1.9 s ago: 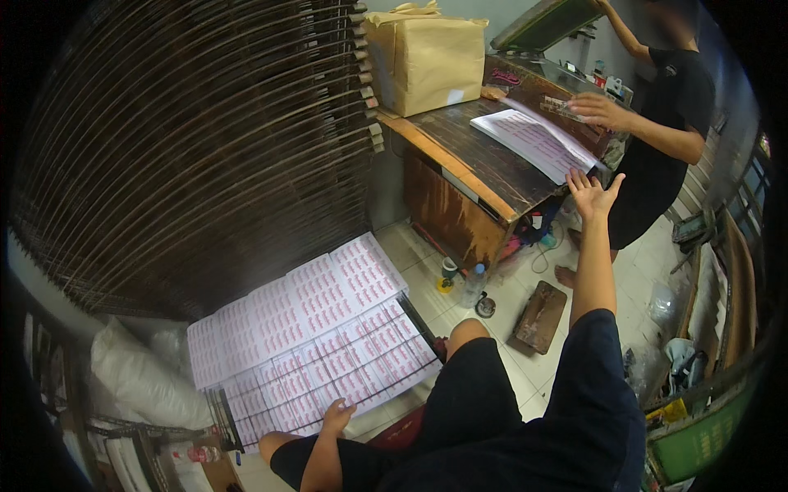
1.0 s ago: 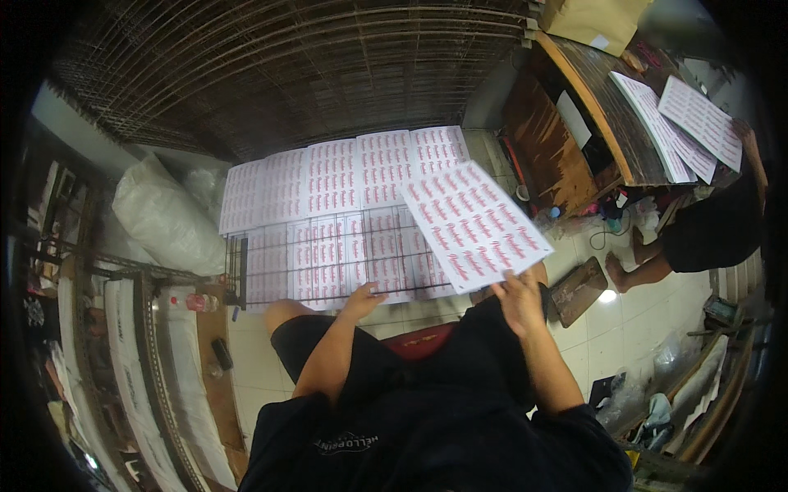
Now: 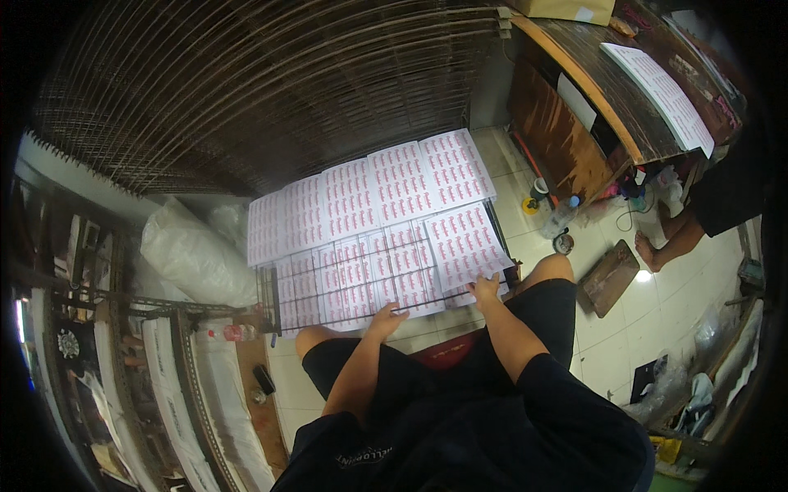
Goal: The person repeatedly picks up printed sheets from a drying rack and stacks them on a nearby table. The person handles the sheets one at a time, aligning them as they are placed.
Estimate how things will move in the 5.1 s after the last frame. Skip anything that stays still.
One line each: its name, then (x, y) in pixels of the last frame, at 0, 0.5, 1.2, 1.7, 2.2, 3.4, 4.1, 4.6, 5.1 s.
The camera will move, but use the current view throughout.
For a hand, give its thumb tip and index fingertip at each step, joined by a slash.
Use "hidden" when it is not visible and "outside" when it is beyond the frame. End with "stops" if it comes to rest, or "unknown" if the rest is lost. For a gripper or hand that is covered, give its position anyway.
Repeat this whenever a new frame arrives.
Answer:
white sheet with red print: hidden hidden hidden hidden hidden hidden hidden (677, 92) (641, 102)
right hand: (476, 277)/(492, 267) (474, 276)/(493, 268) (472, 280)/(491, 272) (477, 280)/(495, 295) (488, 274)/(513, 265) (495, 263)/(519, 251) (712, 183)/(701, 178) (734, 180)/(704, 168) (671, 143)/(670, 133)

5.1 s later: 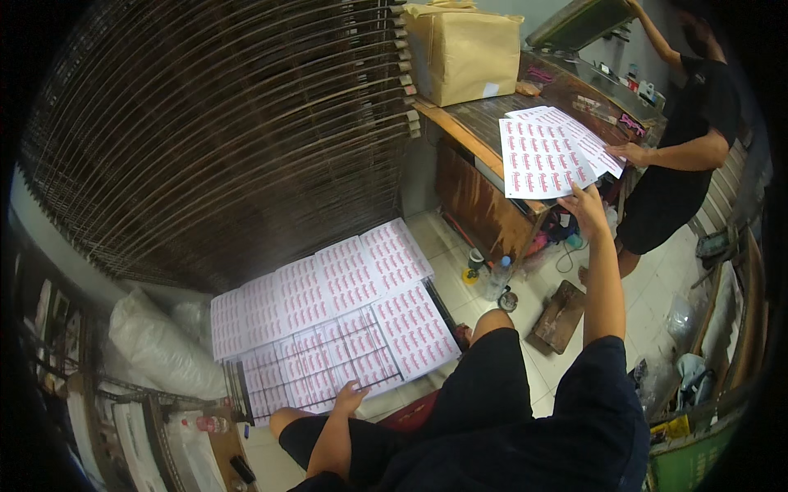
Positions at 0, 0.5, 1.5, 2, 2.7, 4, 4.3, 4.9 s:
white sheet with red print: (544, 156) (437, 258) (355, 356) (362, 350) (367, 354) (359, 354) stops
left hand: (368, 390)/(353, 381) (409, 358)/(390, 338) (360, 387)/(351, 384) (370, 385)/(366, 383) (372, 393)/(368, 404) (358, 404)/(348, 395) (361, 402)/(351, 393) (363, 395)/(350, 387)
right hand: (573, 182)/(572, 174) (471, 313)/(477, 292) (484, 332)/(494, 318) (486, 329)/(495, 316) (490, 331)/(494, 321) (484, 338)/(489, 328) (481, 337)/(487, 328) (581, 239)/(578, 236)

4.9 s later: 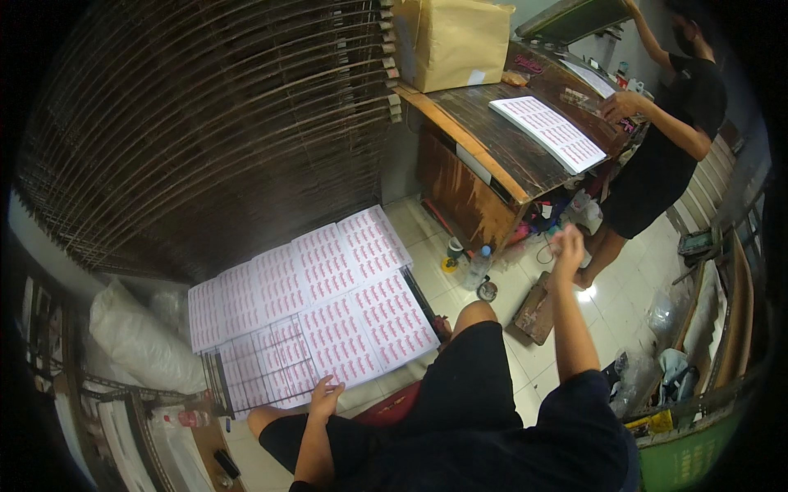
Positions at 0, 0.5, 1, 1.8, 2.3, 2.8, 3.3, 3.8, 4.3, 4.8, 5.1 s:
white sheet with red print: (591, 79) (591, 79) (548, 143) (375, 266) (273, 347) (286, 362) stops
left hand: (344, 385)/(331, 377) (341, 384)/(329, 376) (349, 382)/(337, 372) (358, 339)/(338, 324) (273, 388)/(260, 387) (281, 394)/(271, 392) (289, 395)/(281, 395) (290, 396)/(283, 396) (289, 391)/(278, 402) (301, 344)/(292, 338) (382, 398)/(370, 387)
right hand: (567, 229)/(564, 227) (634, 164)/(603, 170) (574, 172)/(577, 162) (412, 356)/(413, 328) (473, 328)/(485, 306) (473, 325)/(483, 309) (472, 323)/(481, 306) (473, 323)/(481, 306) (474, 322)/(483, 308) (472, 323)/(479, 311) (471, 325)/(480, 314)

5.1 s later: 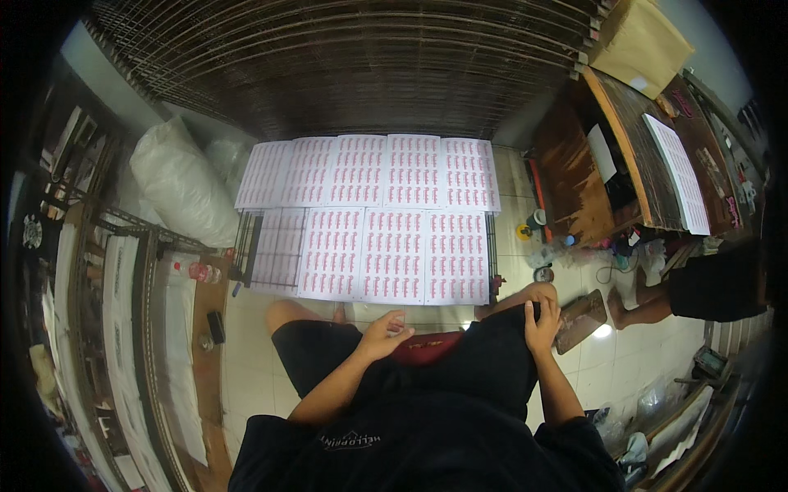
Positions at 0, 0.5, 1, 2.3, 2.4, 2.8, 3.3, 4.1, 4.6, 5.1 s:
white sheet with red print: hidden (749, 167) (749, 167) (583, 175) (543, 159) (234, 229) (259, 252) (268, 253) (274, 252) (277, 254)
left hand: (412, 332)/(404, 314) (401, 319)/(393, 301) (401, 313)/(393, 298) (528, 286)/(520, 256) (488, 277)/(472, 253) (256, 290)/(245, 280) (272, 295)/(262, 291) (282, 298)/(275, 292) stops
right hand: (529, 304)/(540, 298) (576, 285)/(584, 276) (727, 264)/(703, 247) (528, 293)/(520, 279) (509, 315)/(523, 280) (570, 318)/(581, 302) (574, 312)/(583, 298) (576, 309)/(585, 294) unknown

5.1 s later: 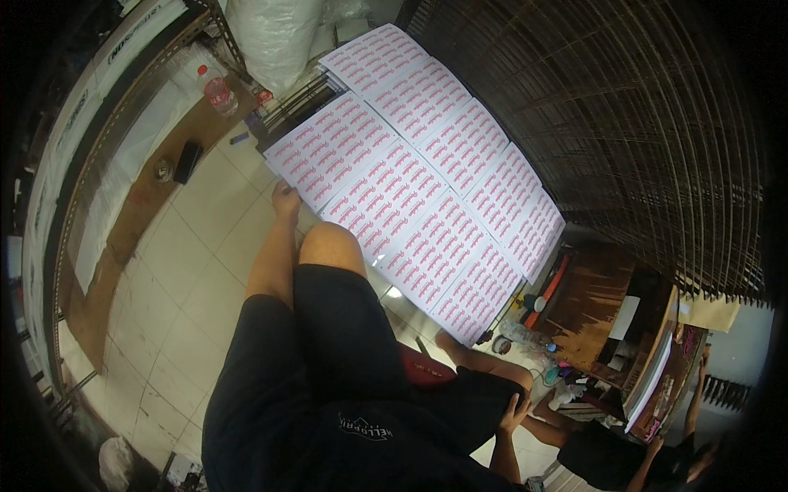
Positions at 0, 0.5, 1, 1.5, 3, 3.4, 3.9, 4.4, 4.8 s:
white sheet with red print: hidden hidden hidden hidden (644, 392) (644, 392) (644, 393) (646, 400) (591, 322)
left hand: (294, 189)/(291, 179) (296, 190)/(288, 187) (301, 197)/(300, 192) (300, 196)/(297, 193) (348, 229)/(343, 223) (347, 228)/(340, 222) (350, 229)/(342, 227) (347, 234)/(338, 228) (358, 237)/(346, 229)
right hand: (517, 395)/(525, 388) (518, 395)/(525, 389) (518, 395)/(527, 389) (517, 393)/(525, 388) (431, 325)/(443, 310) (570, 360)/(563, 351) (622, 434)/(617, 426) (610, 439)/(616, 435) (568, 378)/(575, 372)

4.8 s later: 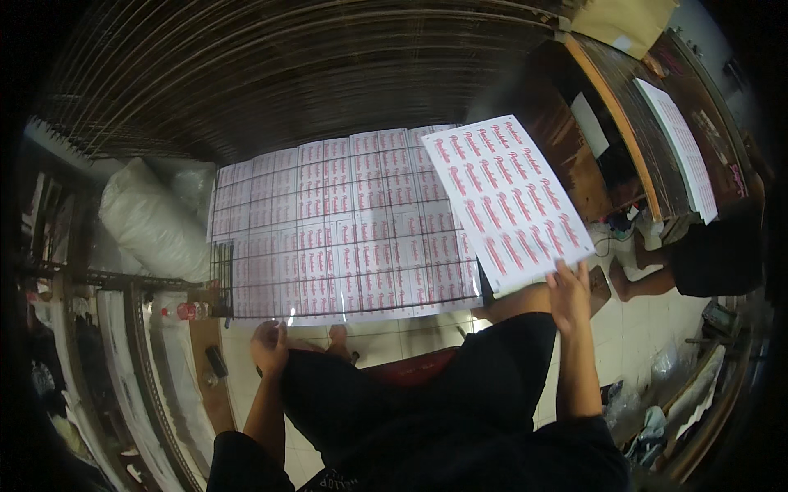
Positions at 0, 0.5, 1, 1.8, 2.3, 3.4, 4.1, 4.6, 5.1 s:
white sheet with red print: (507, 199) (453, 158) stops
white sheet with red print: hidden hidden hidden hidden hidden (691, 174) (534, 218) (417, 203) (382, 171)
left hand: (282, 325)/(277, 326) (282, 325)/(271, 327) (285, 319)/(274, 319) (286, 316)/(274, 319) (287, 314)/(276, 315) (291, 324)/(280, 321) (475, 310)/(467, 281) (393, 275)/(378, 258) (370, 216)/(361, 208)
right hand: (561, 262)/(573, 244) (473, 192)/(482, 184) (468, 194)/(476, 189) (477, 207)/(488, 214) (572, 233)/(570, 233) (705, 216)/(703, 205) (533, 314)/(540, 287) (524, 328)/(539, 300) (544, 325)/(551, 309)

